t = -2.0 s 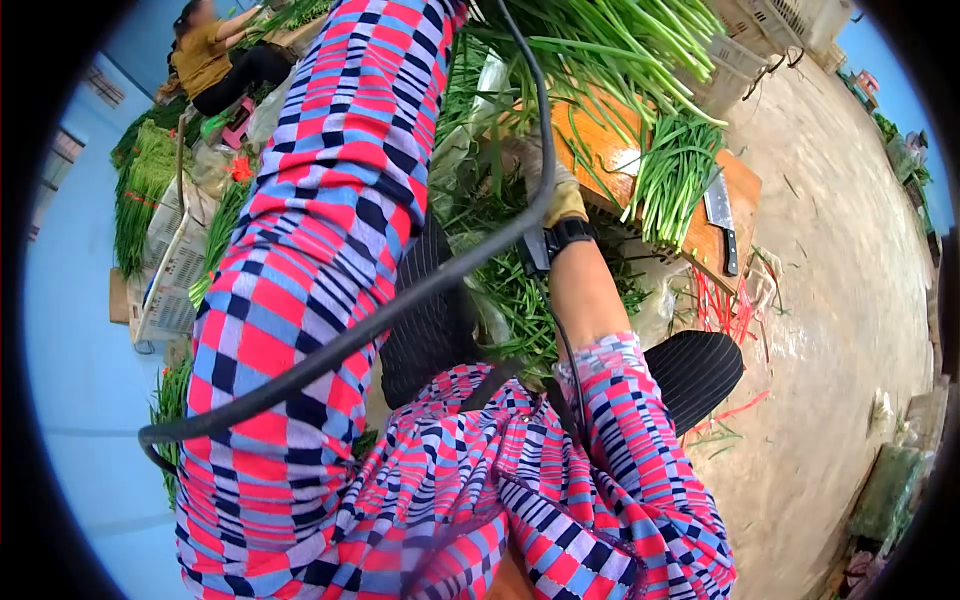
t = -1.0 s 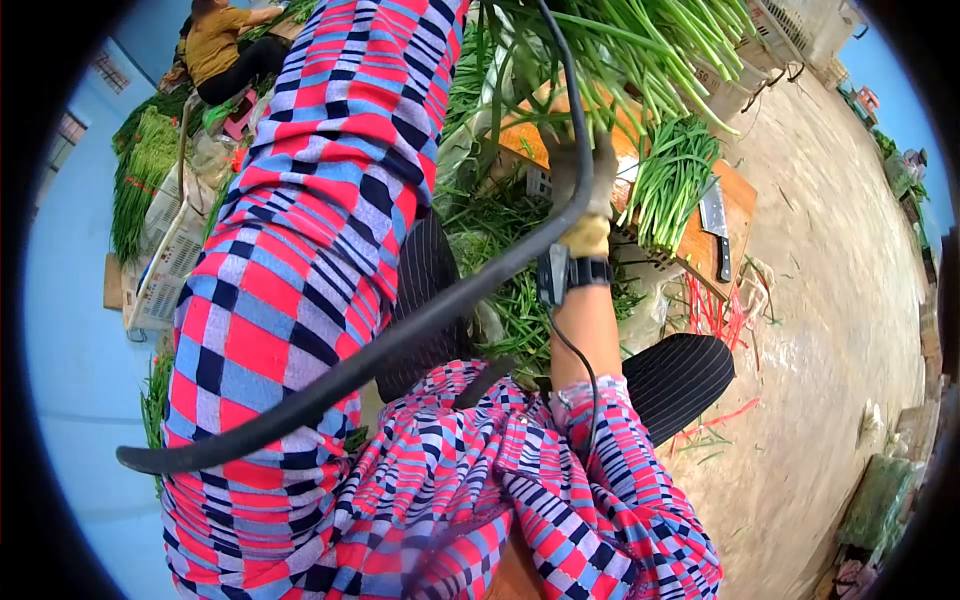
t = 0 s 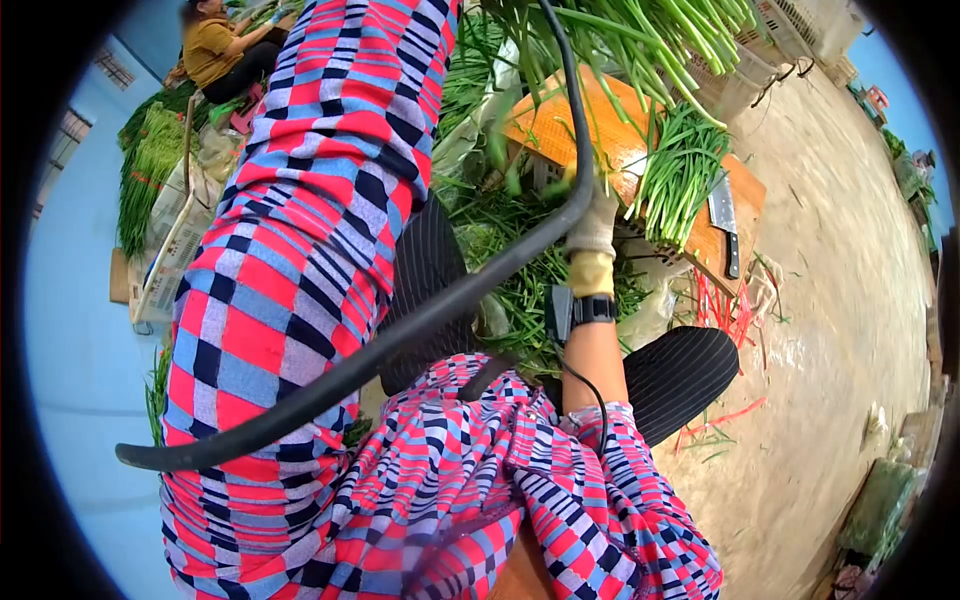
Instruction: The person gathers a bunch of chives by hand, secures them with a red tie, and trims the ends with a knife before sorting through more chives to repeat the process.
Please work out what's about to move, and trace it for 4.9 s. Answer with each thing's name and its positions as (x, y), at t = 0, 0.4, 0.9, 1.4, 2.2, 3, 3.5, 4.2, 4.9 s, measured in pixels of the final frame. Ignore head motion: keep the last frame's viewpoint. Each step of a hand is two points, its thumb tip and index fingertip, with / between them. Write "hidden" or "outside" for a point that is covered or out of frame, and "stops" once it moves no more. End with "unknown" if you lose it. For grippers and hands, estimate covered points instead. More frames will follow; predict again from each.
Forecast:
large bunch of green chives: (615, 33) (586, 32) (493, 25) (401, 7) (383, 89) (388, 103) (363, 137) (354, 180) (376, 130)
right hand: (585, 169)/(570, 172) (564, 155)/(604, 132) (563, 183)/(572, 157) (616, 130)/(622, 110) (626, 143)/(612, 133) (601, 175)/(576, 174) (567, 173)/(589, 140) (652, 204)/(628, 193) (569, 274)/(578, 257)

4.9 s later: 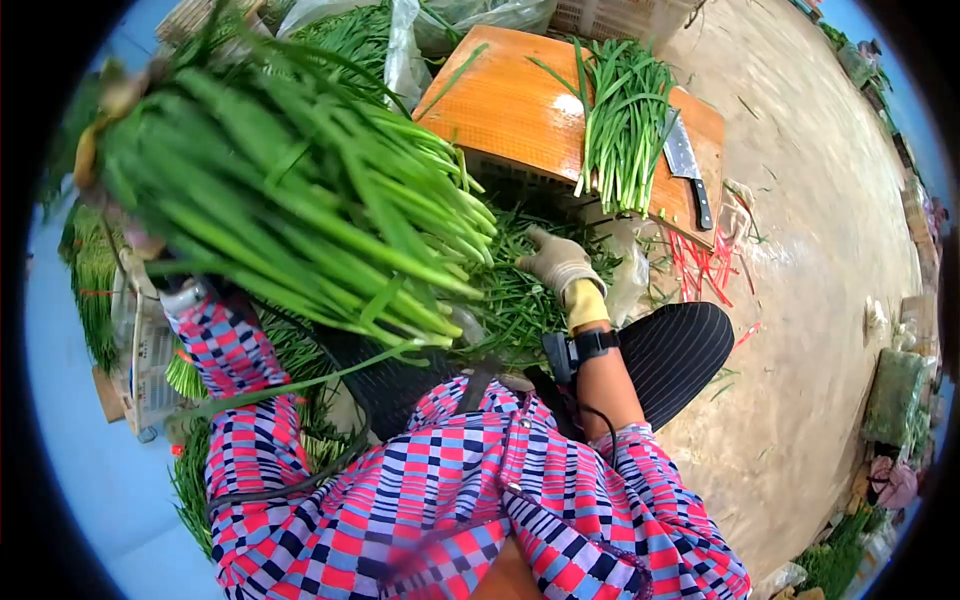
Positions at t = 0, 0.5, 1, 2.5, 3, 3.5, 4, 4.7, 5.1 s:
large bunch of green chives: (270, 180) (503, 60) (501, 36) (505, 52) (489, 83) (486, 87) stops
left hand: (88, 177)/(112, 111) outside outside outside outside (442, 113)/(438, 70) (502, 94)/(496, 52) (503, 103)/(497, 68) (543, 81)/(530, 41)
right hand: (522, 250)/(529, 227) (544, 115)/(562, 102) (542, 75)/(590, 43) (522, 92)/(569, 71) (543, 96)/(591, 92) (553, 124)/(591, 91) (494, 129)/(514, 123) (484, 270)/(481, 248) (560, 174)/(584, 160)

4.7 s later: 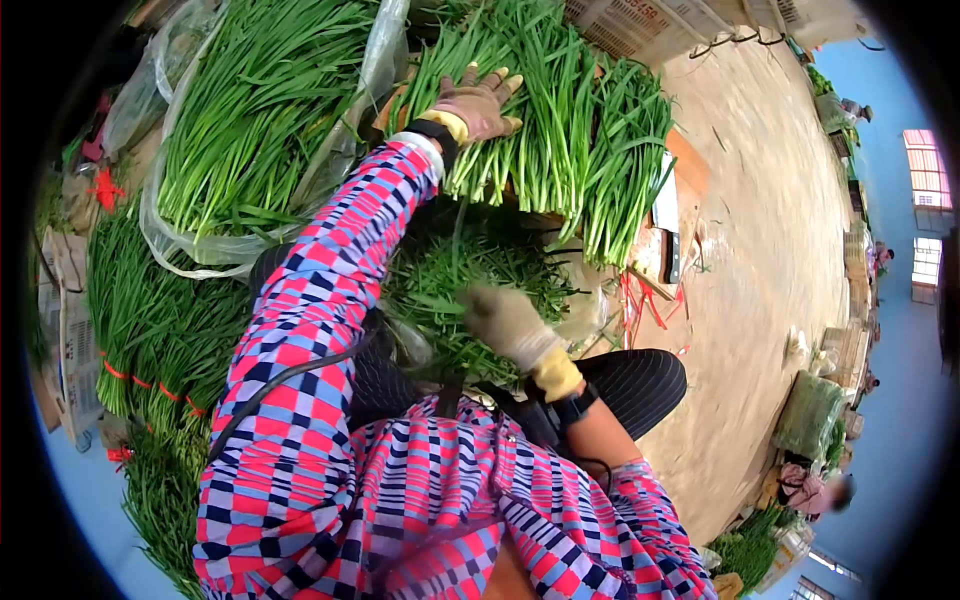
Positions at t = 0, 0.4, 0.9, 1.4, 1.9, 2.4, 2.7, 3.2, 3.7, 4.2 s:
single chive stalk: hidden hidden hidden hidden hidden (543, 243) (555, 254) (547, 271) (521, 303) (456, 82)
left hand: (513, 121)/(514, 78) (578, 123)/(576, 72) (532, 141)/(555, 100) (548, 126)/(572, 93) (539, 144)/(556, 120) (530, 135)/(558, 113) (561, 269)/(512, 276) (568, 287)/(562, 272) (536, 366)/(527, 360) (548, 49)/(572, 52)
right hand: (473, 314)/(470, 288) (567, 227)/(590, 213) (601, 176)/(598, 177) (561, 180)/(566, 164) (548, 211)/(546, 211) (534, 316)/(530, 300) (567, 328)/(557, 312) (522, 445)/(514, 431) (550, 377)/(559, 345) (572, 274)/(594, 250)

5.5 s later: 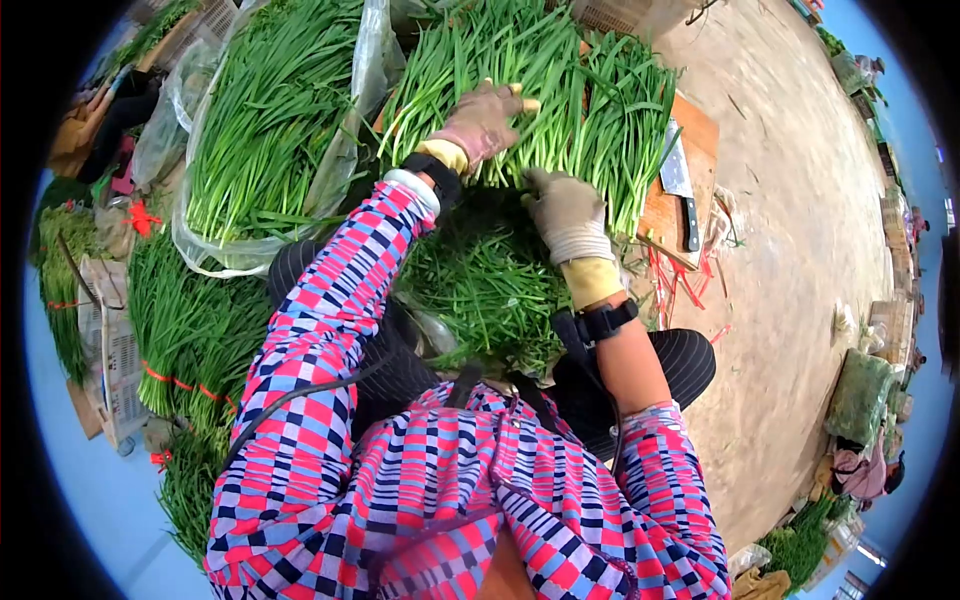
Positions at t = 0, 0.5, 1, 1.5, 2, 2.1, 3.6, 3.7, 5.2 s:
left hand: (516, 136)/(534, 103) (505, 138)/(519, 85) (535, 127)/(550, 86) (504, 117)/(544, 86) (514, 101)/(525, 60) (516, 98)/(528, 57) (531, 144)/(549, 110) (528, 136)/(554, 115) (504, 96)/(513, 91)
right hand: (535, 197)/(534, 172) (544, 176)/(554, 151) (531, 173)/(530, 167) (526, 170)/(533, 155) (551, 146)/(566, 119) (567, 109)/(577, 92) outside outside (691, 288)/(705, 271)

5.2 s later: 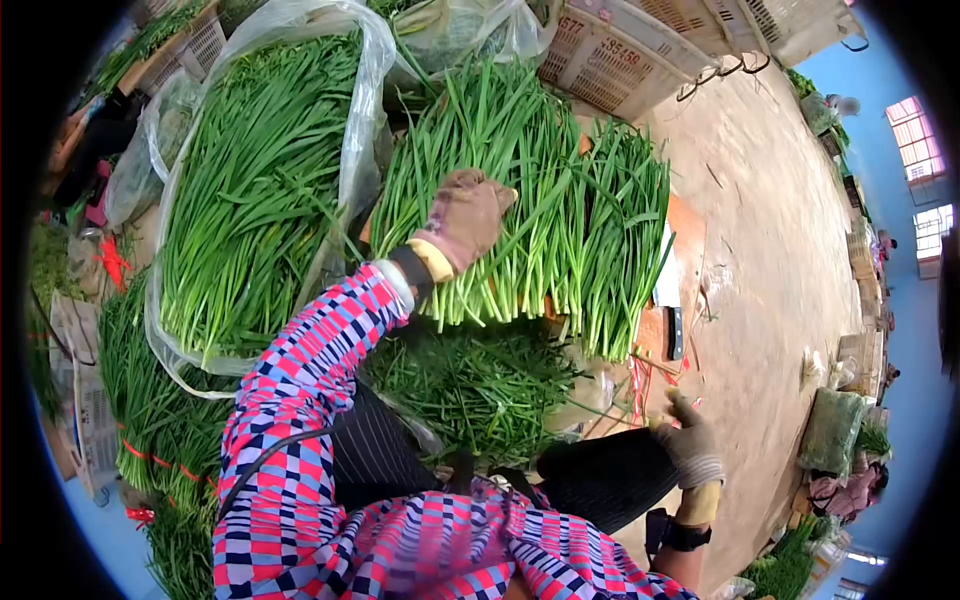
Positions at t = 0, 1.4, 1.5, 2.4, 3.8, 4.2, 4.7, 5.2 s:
large bunch of green chives: (480, 187) (480, 187) (480, 187) (480, 187) (480, 187) (480, 187) (482, 187) (504, 196)
small bunch of green chives: (619, 232) (619, 232) (619, 232) (619, 232) (619, 232) (619, 232) (631, 222) (643, 239)
long chive leaf: hidden (592, 42) (602, 48) (622, 418) hidden hidden hidden hidden
left hand: (503, 209)/(511, 201) (527, 234)/(537, 214) (528, 235)/(539, 215) (512, 245)/(559, 220) (421, 358)/(410, 346) (421, 380)/(417, 370) (557, 294)/(560, 262) (499, 220)/(471, 170)
right hand: (675, 402)/(688, 383) outside outside (732, 389)/(725, 383) (540, 379)/(536, 363) (571, 374)/(578, 354) (597, 299)/(608, 273) (594, 293)/(614, 271)

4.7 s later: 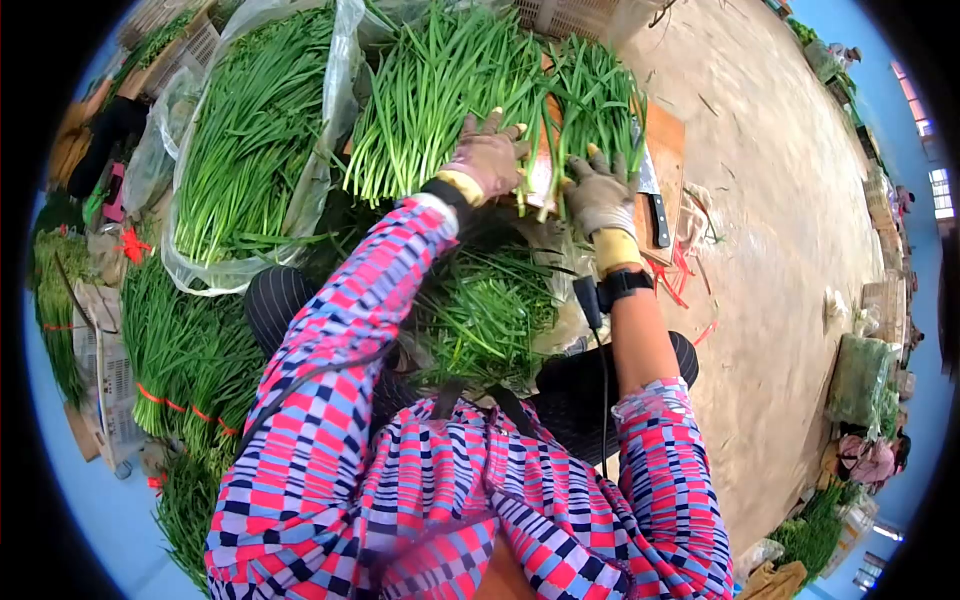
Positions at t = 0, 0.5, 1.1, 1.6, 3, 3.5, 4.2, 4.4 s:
large bunch of green chives: (450, 105) (470, 108) (492, 111) (471, 116) (471, 114) (467, 106) stops
small bunch of green chives: (600, 120) (614, 133) stops
left hand: (521, 177)/(523, 151) (443, 102)/(418, 72) (450, 128)/(416, 85) (429, 121)/(380, 96) (417, 143)/(389, 95) (409, 136)/(394, 103) (413, 149)/(396, 103) (417, 150)/(402, 111)
right hand: (565, 182)/(575, 159) (551, 164)/(574, 149) (518, 150)/(562, 121) (489, 60)/(500, 40) (465, 139)/(480, 129) (444, 168)/(464, 157) (442, 176)/(460, 164) (432, 169)/(443, 176)

